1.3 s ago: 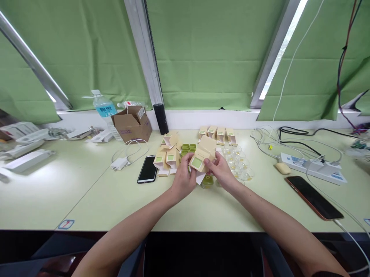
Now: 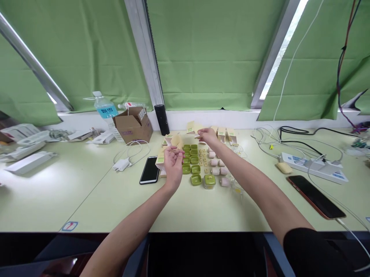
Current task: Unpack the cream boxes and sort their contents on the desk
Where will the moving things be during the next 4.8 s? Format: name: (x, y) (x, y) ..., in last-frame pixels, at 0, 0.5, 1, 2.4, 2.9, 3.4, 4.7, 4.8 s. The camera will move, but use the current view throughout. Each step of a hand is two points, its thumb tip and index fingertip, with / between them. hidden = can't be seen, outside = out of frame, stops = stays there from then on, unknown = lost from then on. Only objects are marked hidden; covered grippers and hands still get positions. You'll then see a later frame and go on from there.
cream cardboard box with green label: (195, 129) (187, 134) stops
green holder with white cylinder: (209, 180) (209, 180) (209, 178) (220, 164) (212, 172) (201, 168) (195, 165) (196, 166)
clear plastic case: (209, 185) (209, 185) (209, 185) (212, 186) (213, 184) (213, 184) (238, 197) (256, 190)
left hand: (183, 152)/(177, 149) (191, 159)/(190, 157) (195, 176)/(202, 167) (214, 190)/(214, 172) (211, 179)/(213, 161) (206, 165)/(200, 164) (198, 158)/(192, 161) (198, 158)/(192, 161)
right hand: (197, 132)/(197, 133) (205, 134)/(203, 133) (209, 180)/(207, 177) (225, 157)/(226, 161) (214, 162)/(215, 167) (212, 173)/(211, 164) (235, 203)/(229, 188) (254, 194)/(251, 178)

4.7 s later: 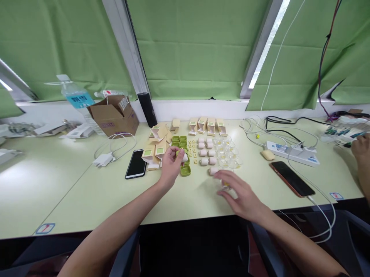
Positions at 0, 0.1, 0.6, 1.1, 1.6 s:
green holder with white cylinder: (183, 157) (183, 157) (183, 157) (185, 160) (190, 159)
clear plastic case: (225, 185) (241, 177) (242, 177) (241, 176) (240, 174)
left hand: (186, 150)/(180, 152) (186, 149)/(181, 152) (187, 150)/(181, 153) (188, 150)/(183, 155) (189, 153)/(193, 152)
right hand: (222, 190)/(216, 177) (240, 181)/(237, 166) (252, 184)/(239, 182) (203, 170)/(195, 163) (195, 162)/(189, 154)

